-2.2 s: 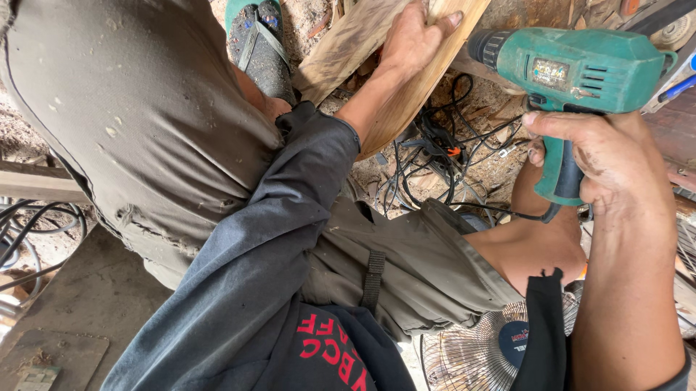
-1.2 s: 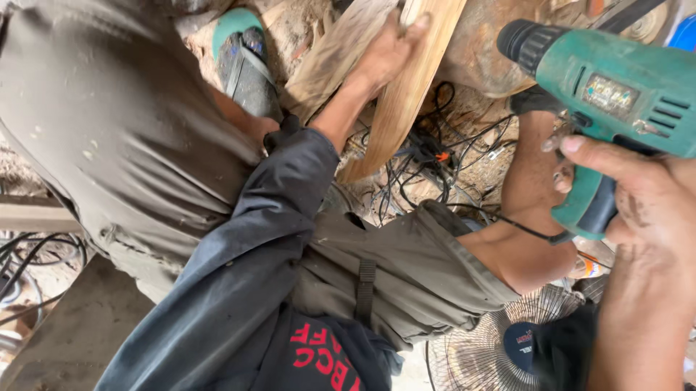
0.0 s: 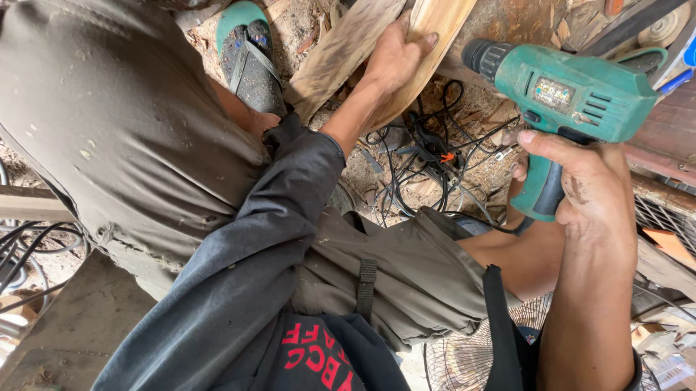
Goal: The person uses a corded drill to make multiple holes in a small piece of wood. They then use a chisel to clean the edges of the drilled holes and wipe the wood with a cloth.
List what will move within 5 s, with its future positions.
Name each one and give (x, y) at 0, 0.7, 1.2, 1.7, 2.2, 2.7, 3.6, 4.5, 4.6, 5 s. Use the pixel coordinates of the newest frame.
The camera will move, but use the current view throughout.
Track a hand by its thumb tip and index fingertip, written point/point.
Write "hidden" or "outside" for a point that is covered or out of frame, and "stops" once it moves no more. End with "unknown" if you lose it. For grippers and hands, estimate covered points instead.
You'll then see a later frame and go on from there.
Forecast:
green corded drill: (559, 111) (555, 104) (554, 107) (552, 103) (552, 98) (549, 95) (540, 90) (615, 141) (597, 134) (555, 121)
curved yellowish notched wood piece: (430, 38) (429, 36) (432, 37) (433, 36) (434, 37) (434, 39) (438, 37) (436, 34) (437, 25) (445, 21)
left hand: (437, 37)/(423, 22) (436, 34)/(423, 20) (438, 33)/(422, 18) (437, 35)/(414, 6) (438, 36)/(417, 6) (437, 37)/(416, 5) (439, 39)/(419, 6) (432, 66)/(408, 35) (428, 68)/(418, 44) (437, 42)/(428, 22)
right hand: (529, 137)/(540, 104) (523, 132)/(539, 101) (525, 134)/(541, 102) (519, 130)/(546, 92) (517, 127)/(535, 93) (514, 124)/(530, 90) (508, 118)/(524, 80) (573, 161)/(596, 126) (559, 159)/(581, 122) (526, 146)/(543, 113)

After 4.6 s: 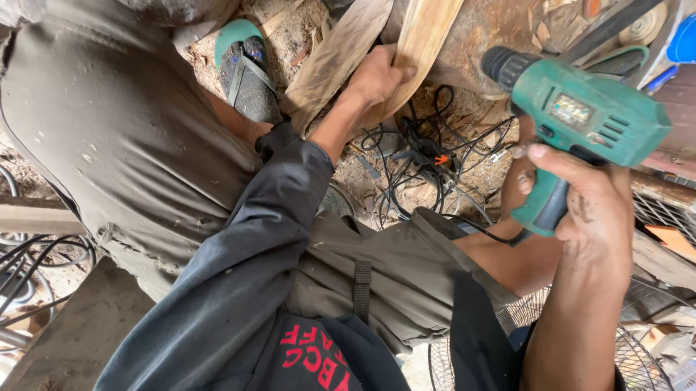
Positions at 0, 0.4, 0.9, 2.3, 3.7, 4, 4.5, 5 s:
green corded drill: (571, 125) (532, 115) (533, 105) (530, 106) (524, 95) (523, 91) (530, 90) (550, 129)
left hand: (417, 73)/(407, 51) (424, 49)/(415, 30) (425, 46)/(417, 29) (426, 48)/(418, 30) (426, 46)/(415, 33) (425, 46)/(415, 35) (424, 48)/(416, 37) (416, 72)/(400, 41)
right hand: (537, 150)/(556, 115) (506, 139)/(521, 108) (506, 129)/(518, 104) (501, 128)/(518, 100) (494, 120)/(513, 90) (490, 118)/(505, 91) (510, 120)/(529, 86) (521, 152)/(539, 120)

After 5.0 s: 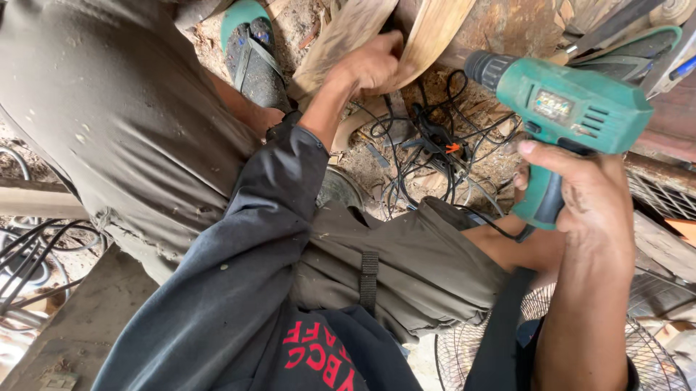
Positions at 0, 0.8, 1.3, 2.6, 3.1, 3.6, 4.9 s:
green corded drill: (558, 119) (534, 106) (532, 102) (536, 94) (538, 93) (537, 94) (523, 85)
left hand: (419, 59)/(402, 26) (422, 30)/(424, 19) (424, 26)/(426, 17) (426, 26)/(432, 22) (426, 24)/(434, 25) (425, 25)/(430, 18) (428, 22)/(430, 17)
right hand: (526, 144)/(547, 110) (505, 131)/(522, 99) (504, 125)/(528, 91) (508, 122)/(519, 96) (509, 121)/(523, 93) (507, 119)/(523, 89) (491, 114)/(506, 83)

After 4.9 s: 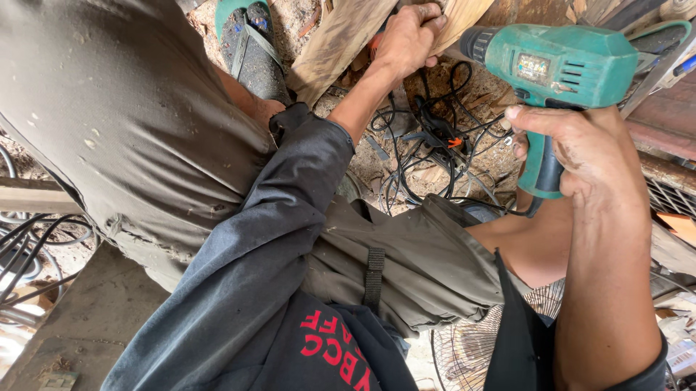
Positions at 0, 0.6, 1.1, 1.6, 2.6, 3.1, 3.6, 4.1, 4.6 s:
green corded drill: (547, 85) (620, 97) (573, 123) (554, 106) (557, 97) (553, 98) (553, 98) (546, 93) (544, 94)
curved yellowish notched wood piece: (462, 14) (475, 5) outside outside outside outside outside outside outside
left hand: (444, 16)/(445, 10) (441, 29)/(441, 27) (419, 36)/(419, 50) (423, 41)/(423, 48) (428, 39)/(428, 37) (427, 40)/(429, 41) (429, 40)/(428, 40) (427, 37)/(419, 25) (427, 37)/(420, 24)
right hand: (512, 113)/(527, 82) (563, 126)/(584, 82) (539, 152)/(568, 106) (526, 133)/(554, 90) (525, 123)/(546, 88) (522, 124)/(541, 88) (522, 123)/(542, 86) (516, 118)/(532, 86) (514, 118)/(530, 87)

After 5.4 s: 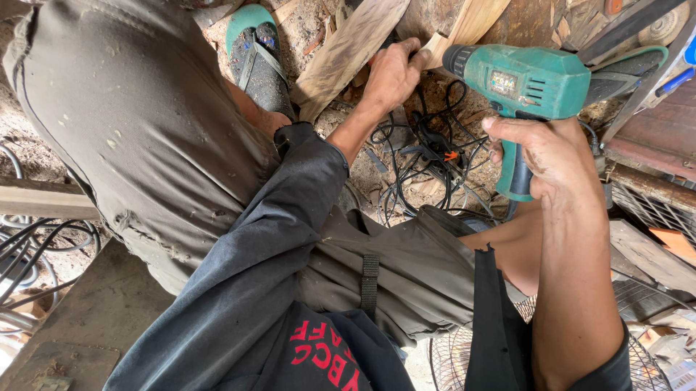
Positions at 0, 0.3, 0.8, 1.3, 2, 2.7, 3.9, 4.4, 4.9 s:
green corded drill: (518, 99) (526, 100) (525, 97) (494, 92) (491, 89) (495, 95) (497, 87) (538, 90) (540, 174)
curved yellowish notched wood piece: (478, 15) (483, 13) (473, 11) (460, 13) (460, 16) (464, 22) (481, 8) outside outside
left hand: (424, 52)/(418, 40) (424, 54)/(421, 42) (419, 58)/(413, 41) (424, 57)/(418, 40) (425, 58)/(418, 41) (421, 62)/(421, 41) (423, 60)/(424, 42) (435, 57)/(436, 42) (427, 15)/outside
right hand: (489, 124)/(509, 95) (501, 126)/(526, 84) (509, 129)/(535, 92) (497, 127)/(525, 86) (496, 125)/(524, 86) (486, 126)/(503, 97) (478, 122)/(496, 88) (494, 127)/(516, 85) (526, 107)/(547, 88)

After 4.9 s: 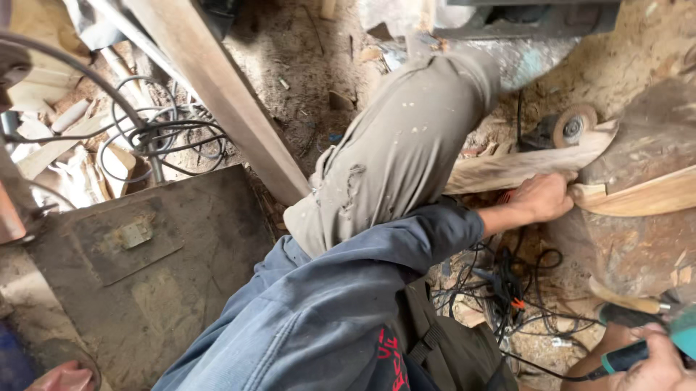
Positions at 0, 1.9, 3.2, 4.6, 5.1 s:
green corded drill: (669, 339) (606, 214) stops
orange-handled pliers: hidden hidden (286, 22) (278, 28) (308, 25)
left hand: (571, 194)/(568, 179) outside outside outside outside

